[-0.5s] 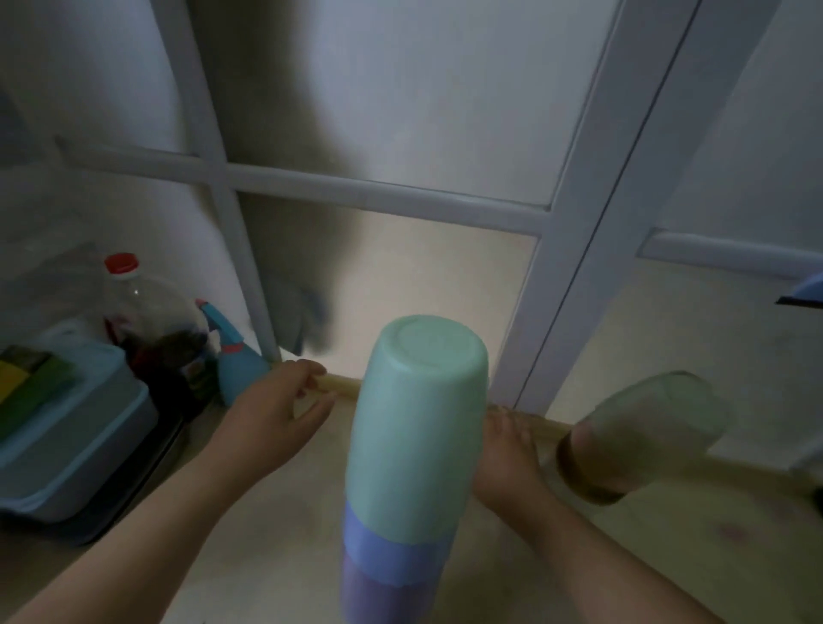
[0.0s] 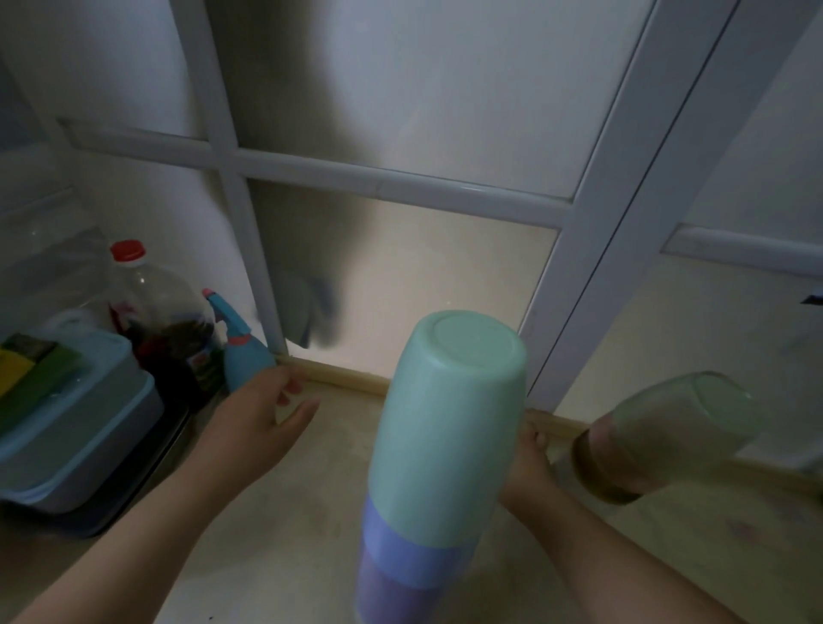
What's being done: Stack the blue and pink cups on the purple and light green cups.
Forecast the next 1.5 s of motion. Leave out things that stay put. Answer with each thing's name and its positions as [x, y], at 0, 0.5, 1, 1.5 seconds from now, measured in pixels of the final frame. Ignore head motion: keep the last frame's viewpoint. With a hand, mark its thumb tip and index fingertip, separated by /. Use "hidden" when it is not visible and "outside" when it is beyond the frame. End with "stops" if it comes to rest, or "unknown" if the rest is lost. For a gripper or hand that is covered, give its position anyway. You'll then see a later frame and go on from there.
pink plastic cup: hidden hidden [701, 270] [491, 368]
left hand: [317, 395]/[308, 376] [303, 409]/[296, 382] [285, 446]/[264, 394] [222, 532]/[196, 471]
right hand: [495, 446]/[501, 422] [470, 448]/[476, 418] [750, 202]/[782, 46] [491, 277]/[482, 138]

